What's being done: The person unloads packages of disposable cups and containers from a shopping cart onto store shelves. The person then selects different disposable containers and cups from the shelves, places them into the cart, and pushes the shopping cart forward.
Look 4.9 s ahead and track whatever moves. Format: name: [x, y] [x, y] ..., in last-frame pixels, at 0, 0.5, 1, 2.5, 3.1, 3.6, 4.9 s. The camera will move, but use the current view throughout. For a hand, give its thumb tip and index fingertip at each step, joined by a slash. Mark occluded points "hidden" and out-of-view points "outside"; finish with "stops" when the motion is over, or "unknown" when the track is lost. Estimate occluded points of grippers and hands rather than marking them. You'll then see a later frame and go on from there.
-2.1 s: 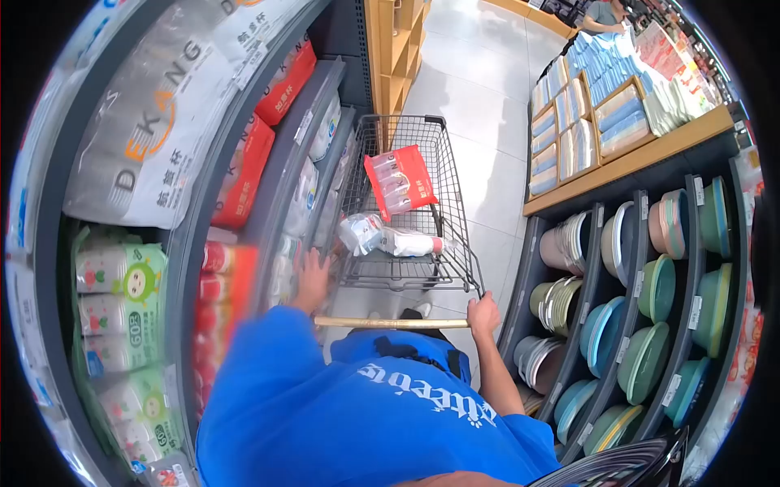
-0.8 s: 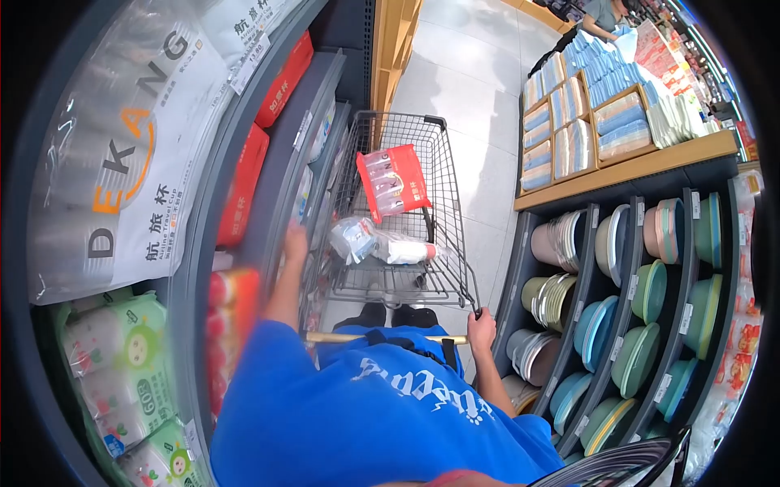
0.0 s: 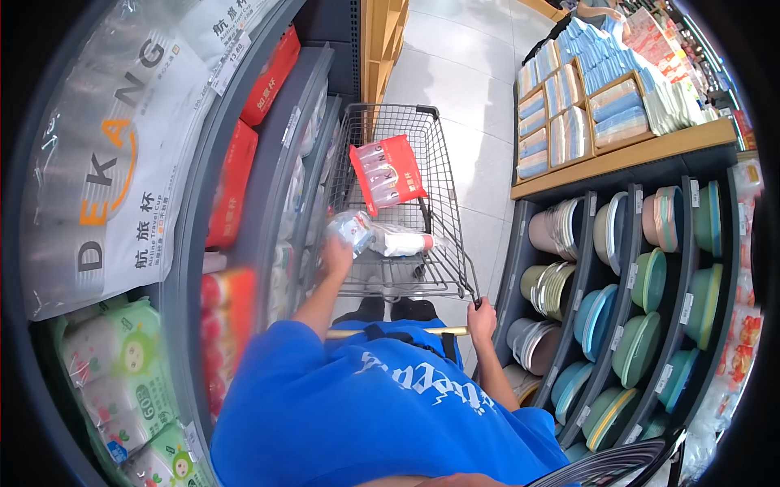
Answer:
wire shopping cart: [395, 219] [397, 217] [398, 215] [405, 200] stops
pack of white paper cups with colored bands: [401, 242] [405, 243] [408, 241] [423, 279] [378, 262] [383, 289] [345, 398]
left hand: [353, 246]/[341, 242] [392, 255]/[382, 256] [396, 247]/[388, 248] [342, 262]/[362, 255] [269, 295]/[279, 294] [327, 353]/[280, 314] [319, 455]/[294, 439]
right hand: [473, 304]/[478, 306] [473, 303]/[479, 305] [472, 304]/[479, 303] [437, 295]/[452, 266] [419, 293]/[426, 267] [411, 334]/[420, 310] [375, 433]/[368, 407]

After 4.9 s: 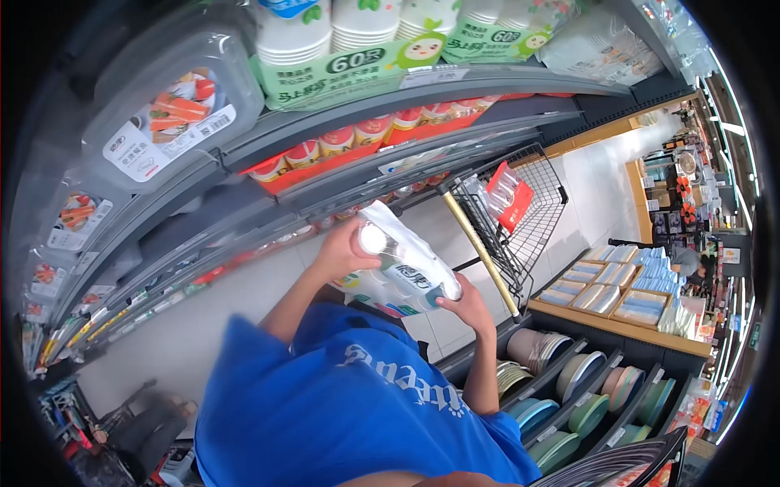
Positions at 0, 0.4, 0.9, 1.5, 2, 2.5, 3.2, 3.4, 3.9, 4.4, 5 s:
wire shopping cart: [506, 222] [506, 222] [506, 222] [506, 222] [506, 222] [508, 220] [506, 216] [504, 217] [502, 230] [482, 259] [463, 278]
pack of white paper cups with colored bands: [396, 264] [353, 254] [349, 257] [342, 217] [350, 192] [348, 197] [347, 196] hidden hidden hidden hidden
left hand: [378, 265]/[372, 226] [328, 255]/[323, 230] [313, 246]/[320, 242] [289, 215]/[291, 211] [293, 204]/[291, 203] [292, 211]/[291, 208] [314, 208]/[314, 196] [303, 215]/[306, 203] [345, 225]/[348, 226] [439, 226]/[439, 217] [434, 246]/[426, 242]
right hand: [437, 301]/[448, 276] [396, 274]/[408, 253] [390, 269]/[399, 245] [394, 244]/[411, 224] [403, 273]/[415, 257] [476, 293]/[504, 280] [470, 282]/[498, 270] [471, 275]/[489, 273] [472, 267]/[467, 283] [424, 310]/[446, 303] [437, 363]/[458, 372]

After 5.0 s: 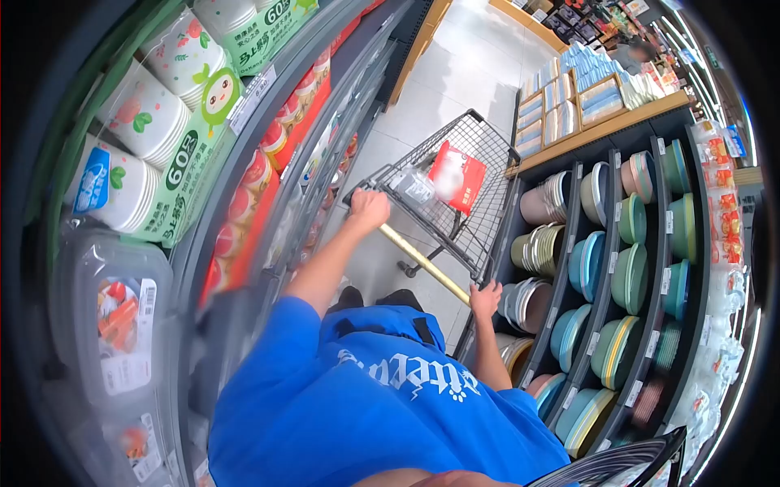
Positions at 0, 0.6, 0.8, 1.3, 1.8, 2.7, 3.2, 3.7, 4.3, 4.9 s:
wire shopping cart: [439, 202] [443, 243] [444, 250] [451, 268] [434, 313] [367, 400] [355, 411] [341, 414] [334, 405] [342, 373]
left hand: [386, 206]/[378, 208] [383, 293]/[364, 289] [378, 287]/[355, 285] [384, 300]/[363, 299] [375, 349]/[358, 339] [332, 419]/[318, 404] [325, 433]/[308, 420] [310, 436]/[295, 423] [298, 424]/[295, 414] [293, 394]/[298, 391]
right hand: [474, 287]/[497, 279] [483, 314]/[496, 298] [480, 315]/[495, 297] [481, 338]/[500, 318] [475, 370]/[495, 350] [418, 426]/[418, 421] [411, 432]/[411, 426] [395, 434]/[395, 429] [389, 432]/[388, 427] [388, 413]/[388, 408]

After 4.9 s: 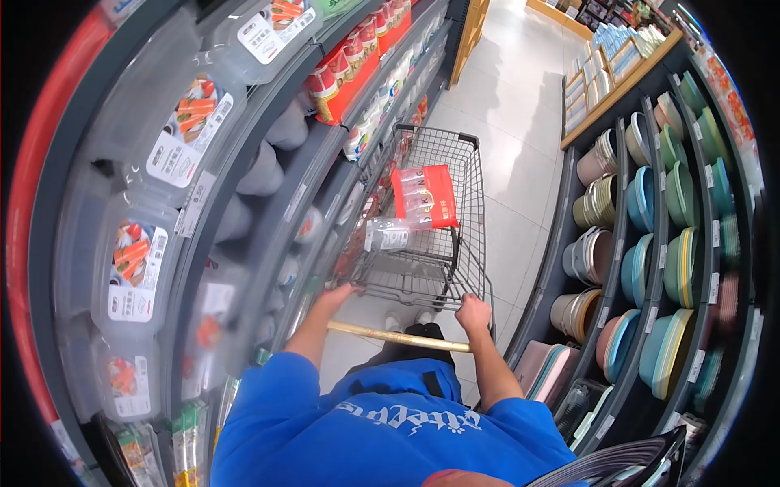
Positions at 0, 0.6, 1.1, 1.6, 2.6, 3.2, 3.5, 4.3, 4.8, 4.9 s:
wire shopping cart: [422, 229] [432, 197] [438, 186] [441, 170] [447, 154] [449, 158] [447, 164] [471, 159] stops
clear bag of plastic bowls: [388, 235] [388, 235] [388, 235] [388, 235] [411, 168] [442, 141] [468, 103] [482, 159] [509, 138] [505, 141]
left hand: [356, 288]/[361, 291] [365, 250]/[376, 260] [373, 247]/[383, 253] [389, 239]/[381, 259] [396, 185]/[388, 178] [421, 164]/[420, 165] [418, 140]/[418, 144] [376, 112]/[393, 130] [447, 124]/[442, 110] [441, 122]/[445, 114]
right hand: [466, 308]/[466, 303] [475, 276]/[474, 270] [477, 268]/[478, 264] [484, 255]/[482, 250] [484, 236]/[484, 230] [483, 241]/[483, 238] [482, 251]/[481, 241] [501, 194]/[467, 189] [531, 182]/[501, 168] [528, 181]/[498, 168]

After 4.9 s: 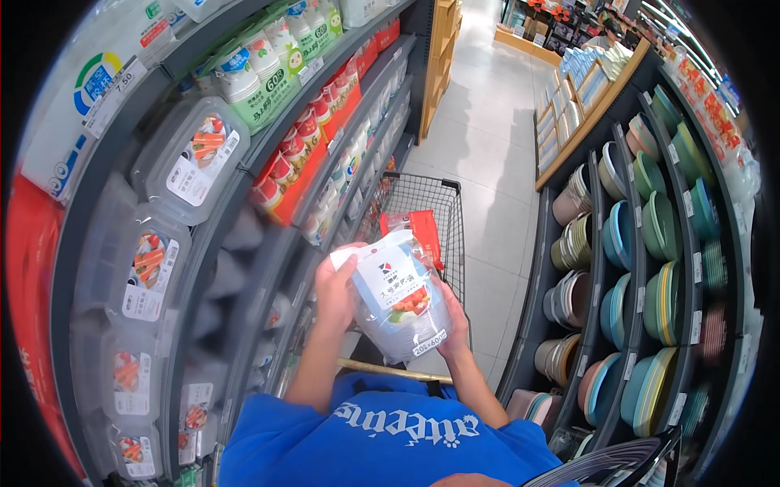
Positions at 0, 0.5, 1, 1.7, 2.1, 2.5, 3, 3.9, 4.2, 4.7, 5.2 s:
clear bag of plastic bowls: [396, 298] [399, 316] [407, 316] [409, 302] [390, 274] [400, 276] [400, 266] [402, 287] [392, 296] [350, 262] [309, 261]
left hand: [355, 256]/[362, 243] [377, 272]/[393, 270] [384, 265]/[397, 259] [380, 265]/[393, 262] [368, 258]/[391, 253] [354, 263]/[374, 256] [351, 256]/[357, 238] [352, 274]/[362, 271] [372, 311]/[367, 271] [350, 287]/[328, 254] [314, 286]/[300, 263]
right hand: [453, 296]/[429, 277] [437, 293]/[430, 257] [440, 268]/[439, 271] [479, 251]/[465, 243] [455, 288]/[440, 275] [442, 308]/[448, 294] [461, 285]/[447, 272] [436, 310]/[432, 294] [414, 326]/[411, 314] [389, 304]/[396, 287] [427, 341]/[433, 329]

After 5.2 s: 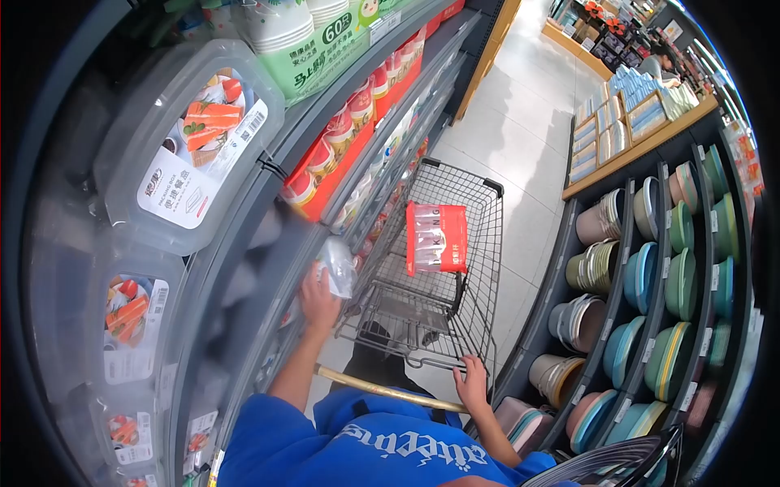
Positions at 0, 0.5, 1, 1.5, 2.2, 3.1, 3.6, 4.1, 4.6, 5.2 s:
wire shopping cart: [429, 268] [429, 268] [429, 268] [429, 268] [429, 268] [429, 268] [429, 268] [429, 268] [436, 272] [440, 241]
clear bag of plastic bowls: [335, 267] [323, 263] [314, 274] [307, 281] [318, 261] [318, 274] [318, 274] [318, 274] [318, 274] hidden
left hand: [337, 294]/[324, 269] [326, 284]/[309, 268] [315, 289]/[301, 293] [309, 288]/[293, 287] [310, 264]/[308, 264] [378, 331]/[373, 313] unknown
right hand: [456, 371]/[463, 359] [452, 373]/[459, 363] [451, 375]/[458, 362] [451, 376]/[458, 363] [450, 374]/[456, 361] [535, 375]/[543, 354] unknown

